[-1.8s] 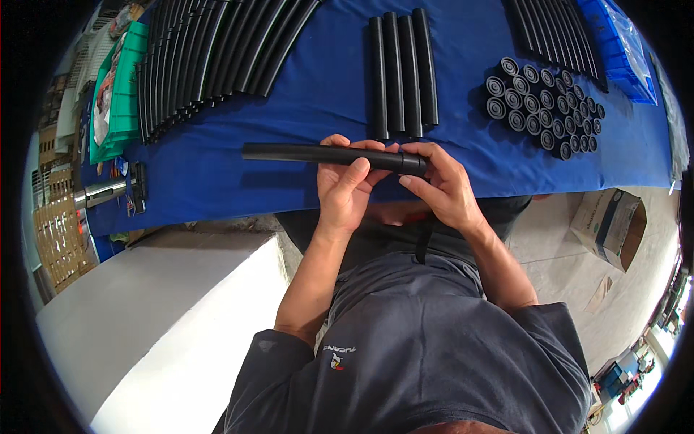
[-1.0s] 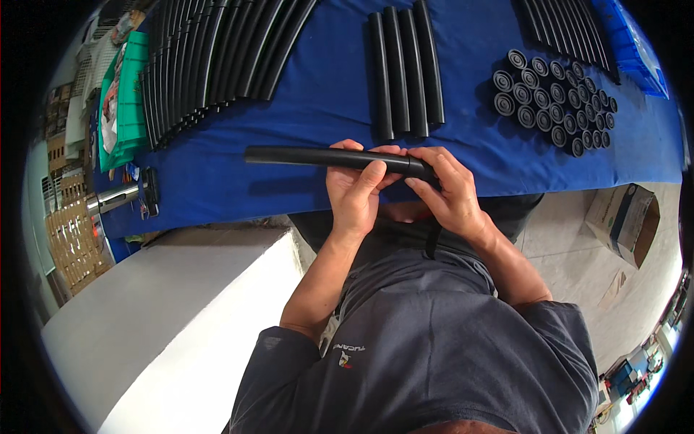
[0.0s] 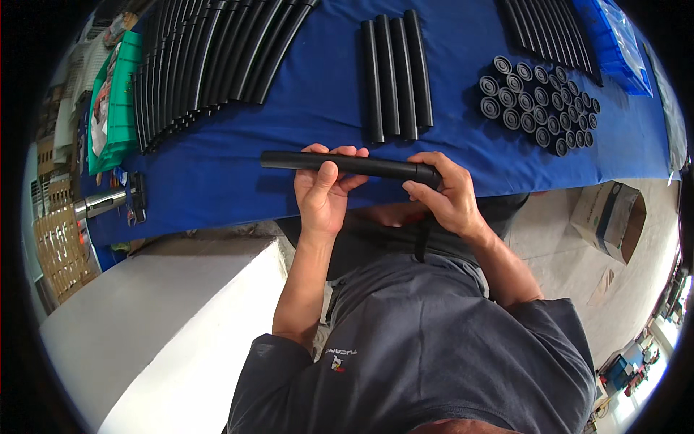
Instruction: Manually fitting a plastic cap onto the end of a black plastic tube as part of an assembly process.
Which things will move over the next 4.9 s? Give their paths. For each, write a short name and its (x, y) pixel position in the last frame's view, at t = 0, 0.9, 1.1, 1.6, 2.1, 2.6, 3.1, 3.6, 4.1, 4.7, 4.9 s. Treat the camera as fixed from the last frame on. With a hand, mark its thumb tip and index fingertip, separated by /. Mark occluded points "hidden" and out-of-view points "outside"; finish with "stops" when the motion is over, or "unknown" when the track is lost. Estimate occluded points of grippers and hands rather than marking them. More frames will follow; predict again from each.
black plastic tube: (345, 164) (342, 167) (342, 166) (340, 170) (339, 172) (340, 166) (334, 168) (332, 170) (333, 168) stops
round black plastic cap: (428, 175) (423, 175) (425, 174) (417, 179) (408, 188) (409, 186) (405, 183) (401, 184) stops
left hand: (327, 163)/(326, 145) (327, 169)/(322, 151) (326, 168)/(322, 150) (323, 173)/(319, 152) (319, 175)/(315, 153) (322, 171)/(320, 147) (325, 173)/(319, 150) (321, 173)/(319, 149) (324, 171)/(321, 150) stops
right hand: (407, 185)/(410, 162) (402, 186)/(403, 166) (400, 187)/(403, 166) (396, 190)/(402, 170) (389, 198)/(397, 178) (389, 189)/(400, 166) (386, 190)/(392, 167) (384, 201)/(388, 179) (384, 194)/(388, 174) (384, 205)/(386, 175) (384, 196)/(392, 168)

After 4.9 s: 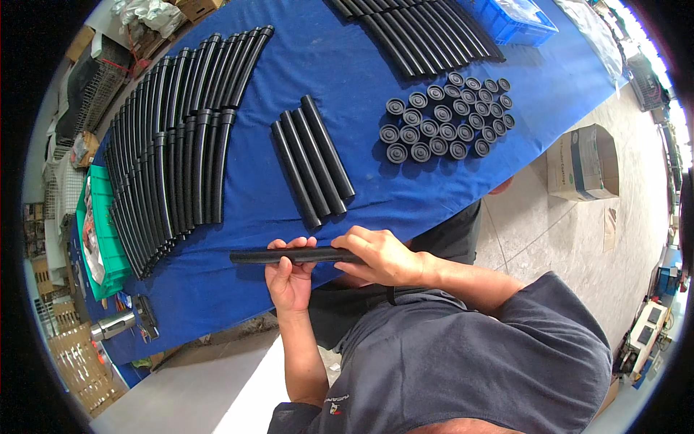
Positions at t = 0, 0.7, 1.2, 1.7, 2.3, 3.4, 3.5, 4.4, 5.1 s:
black plastic tube: (294, 255) (294, 255) (294, 255) (295, 255) (295, 255) (293, 252) (294, 253) (294, 250) (313, 254)
round black plastic cap: (352, 255) (353, 253) (353, 252) (355, 249) (358, 248) (355, 243) (356, 244) (356, 241) (377, 219)
left hand: (285, 259)/(281, 242) (281, 260)/(280, 242) (280, 259)/(280, 242) (280, 260)/(280, 240) (286, 261)/(283, 241) (288, 257)/(284, 238) (287, 259)/(283, 240) (286, 255)/(282, 239) (317, 272)/(302, 247)
right hand: (340, 266)/(337, 241) (343, 267)/(337, 242) (341, 268)/(335, 240) (344, 263)/(340, 239) (346, 263)/(340, 241) (341, 258)/(340, 233) (342, 259)/(343, 235) (345, 255)/(342, 234) (362, 236)/(358, 220)

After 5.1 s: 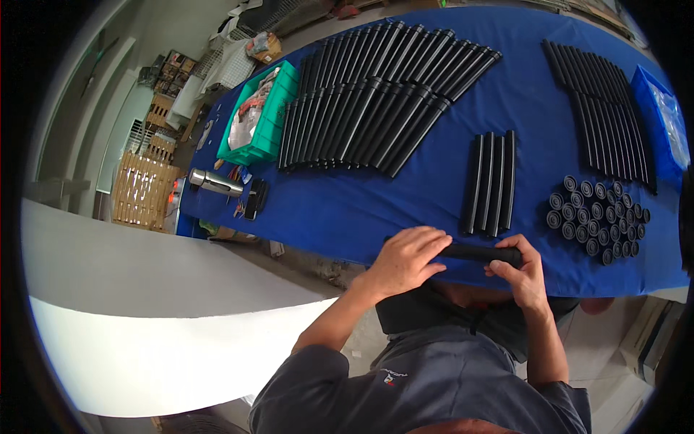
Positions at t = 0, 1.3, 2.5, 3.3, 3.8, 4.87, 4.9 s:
black plastic tube: (450, 250) (352, 121) hidden hidden hidden hidden hidden
round black plastic cap: (511, 257) (369, 83) hidden hidden hidden hidden hidden
black plastic tube: (475, 184) (475, 184) (463, 181) (457, 181) (457, 180) (449, 249) (449, 249)
left hand: (441, 266)/(448, 238) (370, 120)/(360, 111) (468, 189)/(455, 175) (463, 190)/(453, 167) (463, 189)/(455, 165) (434, 254)/(441, 233) (432, 254)/(440, 234)
right hand: (493, 262)/(498, 248) (507, 249)/(511, 242) (505, 251)/(511, 241) (557, 228)/(547, 207) (529, 254)/(541, 216) (468, 269)/(466, 245) (468, 269)/(466, 244)

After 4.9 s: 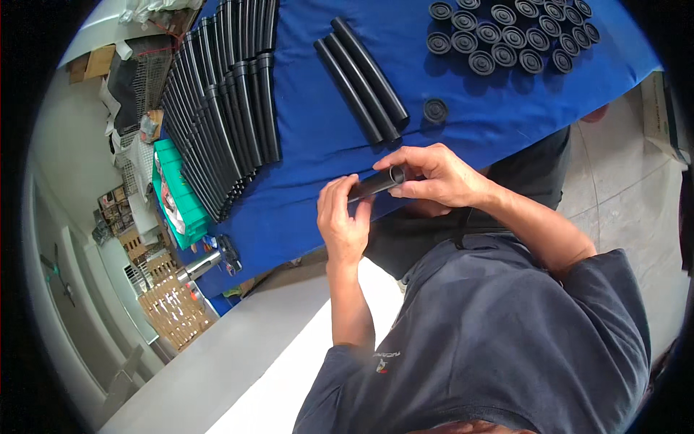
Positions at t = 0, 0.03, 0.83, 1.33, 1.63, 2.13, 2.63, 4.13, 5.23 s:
black plastic tube: (363, 188) (364, 187) (340, 193) (363, 189) (367, 188) (352, 193) (326, 184) (331, 179) (350, 174)
round black plastic cap: (435, 111) (435, 111) (435, 111) (435, 111) (435, 111) (435, 111) (444, 104) (404, 162) (422, 156)
left hand: (366, 194)/(352, 173) (366, 194)/(355, 173) (311, 194)/(317, 185) (340, 198)/(353, 185) (346, 195)/(363, 176) (349, 198)/(349, 174) (340, 188)/(329, 168) (363, 172)/(343, 161) (334, 182)/(326, 166)
right hand: (397, 194)/(380, 168) (396, 195)/(379, 168) (399, 204)/(380, 169) (404, 191)/(377, 165) (398, 189)/(378, 167) (398, 206)/(390, 175) (451, 119)/(426, 91) (408, 172)/(393, 149) (410, 169)/(409, 149)

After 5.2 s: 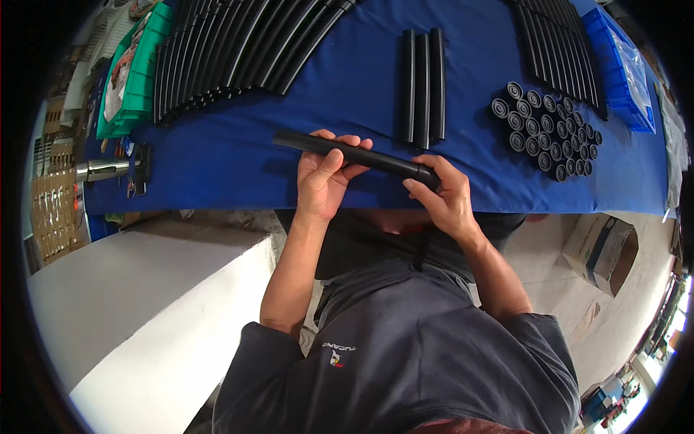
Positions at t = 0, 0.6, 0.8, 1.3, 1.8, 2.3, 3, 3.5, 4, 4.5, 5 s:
left hand: (336, 151)/(334, 132) (345, 155)/(342, 135) (349, 154)/(343, 137) (348, 152)/(342, 136) (348, 153)/(345, 137) stops
right hand: (408, 182)/(415, 164) (411, 190)/(418, 166) (413, 187)/(417, 170) (412, 179)/(419, 162) (408, 186)/(416, 166) (410, 195)/(414, 176) (410, 190)/(416, 176) (411, 189)/(420, 166) (411, 197)/(413, 179) (412, 189)/(418, 164) (411, 183)/(421, 162)

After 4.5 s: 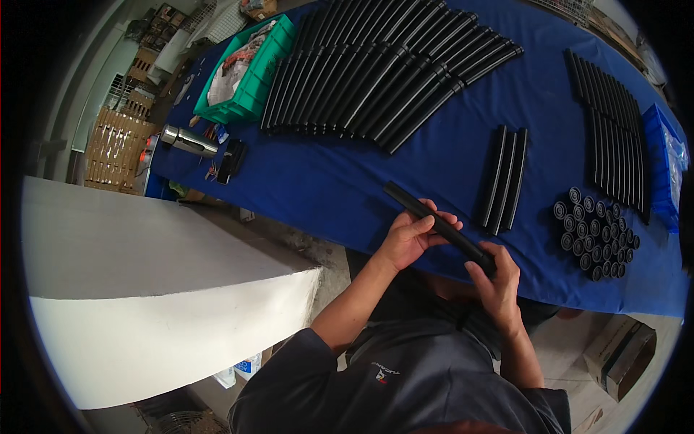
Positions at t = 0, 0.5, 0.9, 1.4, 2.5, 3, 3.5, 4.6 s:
black plastic tube: (438, 222) (439, 223) (438, 224) (436, 232) (285, 88) (279, 87) hidden hidden
round black plastic cap: (487, 264) (488, 263) (488, 261) (489, 263) (302, 50) hidden hidden hidden
black plastic tube: (494, 176) (494, 176) (494, 176) (494, 176) (494, 176) (494, 176) (494, 176) (465, 166)
left hand: (430, 217)/(434, 205) (431, 219)/(435, 206) (424, 213)/(428, 197) (433, 249)/(448, 229) (292, 83)/(281, 80) (296, 81)/(284, 77) (338, 86)/(331, 78) (467, 175)/(470, 153)
right hand: (472, 264)/(483, 244) (474, 258)/(487, 242) (474, 257)/(478, 244) (475, 262)/(478, 247) (478, 258)/(481, 246) (476, 259)/(479, 248) (471, 260)/(476, 246) (543, 222)/(559, 197)

